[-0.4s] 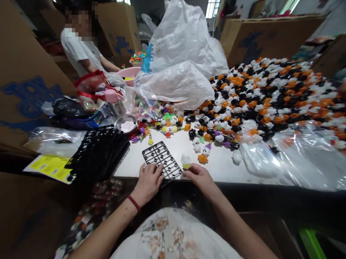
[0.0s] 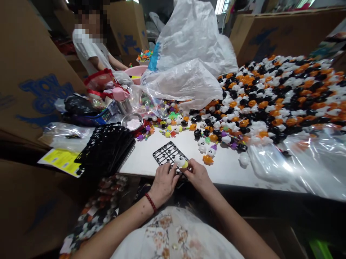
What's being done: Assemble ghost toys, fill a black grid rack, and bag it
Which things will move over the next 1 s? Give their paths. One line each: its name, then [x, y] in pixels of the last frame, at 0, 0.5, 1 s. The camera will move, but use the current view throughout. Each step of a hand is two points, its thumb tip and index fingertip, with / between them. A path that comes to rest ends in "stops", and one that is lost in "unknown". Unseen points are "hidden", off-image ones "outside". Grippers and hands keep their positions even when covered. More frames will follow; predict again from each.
white ghost toy with yellow hat: [181, 162] [167, 147] [156, 152]
right hand: [183, 169]/[186, 169] [161, 156]/[162, 154] [154, 159]/[155, 159]

